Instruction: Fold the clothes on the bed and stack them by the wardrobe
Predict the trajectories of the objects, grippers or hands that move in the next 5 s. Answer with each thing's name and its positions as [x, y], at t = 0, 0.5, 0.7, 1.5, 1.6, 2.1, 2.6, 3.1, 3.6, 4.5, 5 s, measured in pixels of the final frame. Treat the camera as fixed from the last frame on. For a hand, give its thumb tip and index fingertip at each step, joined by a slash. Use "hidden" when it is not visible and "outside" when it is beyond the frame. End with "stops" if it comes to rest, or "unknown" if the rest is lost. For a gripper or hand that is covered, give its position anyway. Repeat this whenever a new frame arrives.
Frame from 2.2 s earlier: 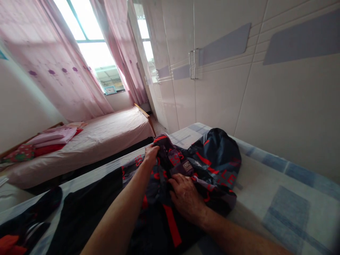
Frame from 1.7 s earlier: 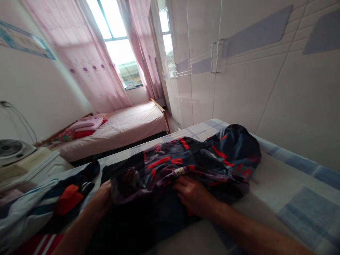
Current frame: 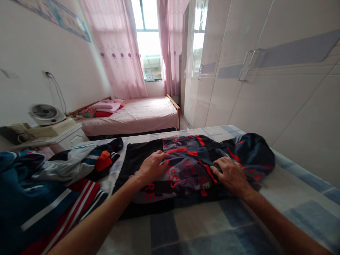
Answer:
black hooded jacket with red print: [186, 171] [190, 170] [189, 170] [185, 172] [185, 173] [183, 170] [184, 174] [185, 176] [190, 177] [189, 175] [193, 174]
left hand: [168, 161]/[171, 158] [185, 152]/[182, 154] [181, 150]/[181, 152] [140, 156]/[141, 152] [138, 151]/[139, 145] [138, 146]/[137, 145] [121, 166]/[126, 165] [120, 169]/[130, 165] [141, 172]/[143, 164] [178, 144]/[174, 143] [179, 150]/[183, 141]
right hand: [213, 166]/[214, 165] [219, 167]/[217, 170] [220, 167]/[219, 171] [207, 147]/[204, 142] [206, 140]/[206, 135] [200, 137]/[199, 136] [219, 149]/[217, 146] [222, 151]/[217, 146] [207, 160]/[204, 157] [205, 157]/[206, 150] [207, 143]/[204, 139]

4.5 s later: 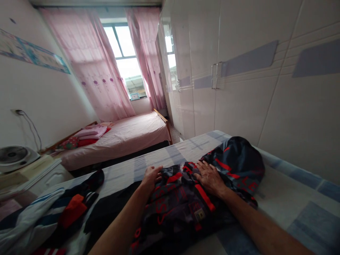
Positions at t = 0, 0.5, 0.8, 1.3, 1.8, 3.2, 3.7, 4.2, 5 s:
black hooded jacket with red print: [181, 202] [181, 203] [182, 205] [179, 207] [176, 207] [182, 205] [178, 204] [181, 203] [176, 207]
left hand: [163, 166]/[160, 165] [162, 176]/[165, 164] [164, 179]/[169, 167] [140, 192]/[142, 180] [142, 194]/[138, 184] [109, 208]/[109, 200] [114, 206]/[116, 198] unknown
right hand: [195, 174]/[195, 165] [191, 160]/[188, 156] [160, 163]/[170, 168] [167, 172]/[169, 171] [167, 162]/[166, 162] [203, 150]/[201, 150] [198, 161]/[198, 165] [192, 157]/[197, 162] [194, 171]/[191, 171]

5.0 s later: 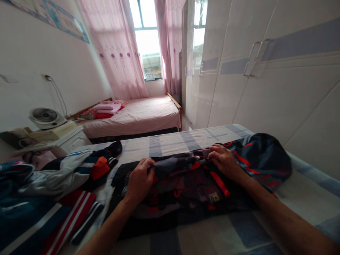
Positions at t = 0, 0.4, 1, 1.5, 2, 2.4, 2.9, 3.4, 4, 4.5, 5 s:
black hooded jacket with red print: [191, 186] [190, 188] [190, 188] [190, 187] [191, 186] [191, 185] [191, 184] [191, 182] [179, 185] [180, 187] [185, 185]
left hand: [152, 166]/[155, 164] [159, 175]/[160, 166] [152, 164]/[154, 166] [150, 181]/[157, 178] [134, 175]/[134, 170] [141, 169]/[144, 159] [151, 179]/[152, 168] [150, 179]/[153, 170] [153, 177]/[152, 166] [154, 176]/[152, 166] [155, 176]/[157, 167]
right hand: [211, 159]/[208, 158] [187, 170]/[187, 164] [194, 165]/[193, 165] [199, 169]/[196, 169] [202, 169]/[196, 165] [195, 165]/[188, 159] [214, 146]/[213, 139] [279, 143]/[280, 146] [227, 181]/[218, 172] [224, 167]/[217, 163] [238, 168]/[236, 173]

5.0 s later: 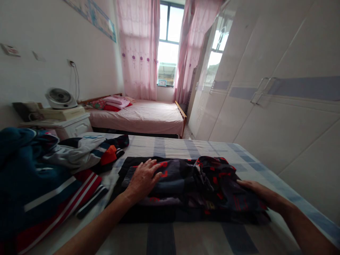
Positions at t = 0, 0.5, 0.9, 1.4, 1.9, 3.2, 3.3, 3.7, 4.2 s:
black hooded jacket with red print: [186, 188] [191, 186] [164, 180] [148, 184] [154, 178] [161, 179] [161, 179] [161, 179] [166, 179]
left hand: [161, 173]/[162, 165] [203, 179]/[203, 183] [164, 171]/[172, 171] [121, 217]/[133, 216] unknown
right hand: [236, 182]/[233, 187] [237, 172]/[233, 165] unknown

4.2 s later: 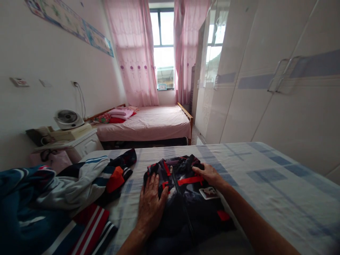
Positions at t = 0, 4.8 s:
black hooded jacket with red print: [185, 202] [336, 196]
teal varsity jacket with white sleeves: [37, 205] [194, 199]
left hand: [166, 187]/[158, 175] [187, 188]/[191, 182]

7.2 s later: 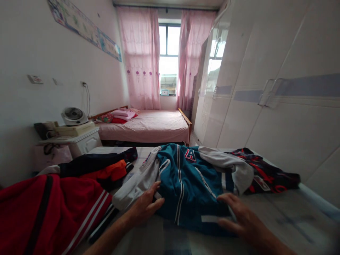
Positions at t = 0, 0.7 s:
teal varsity jacket with white sleeves: [189, 184] [191, 206]
left hand: [161, 201]/[164, 184] outside/[135, 224]
right hand: [223, 214]/[218, 198] [260, 194]/[253, 190]

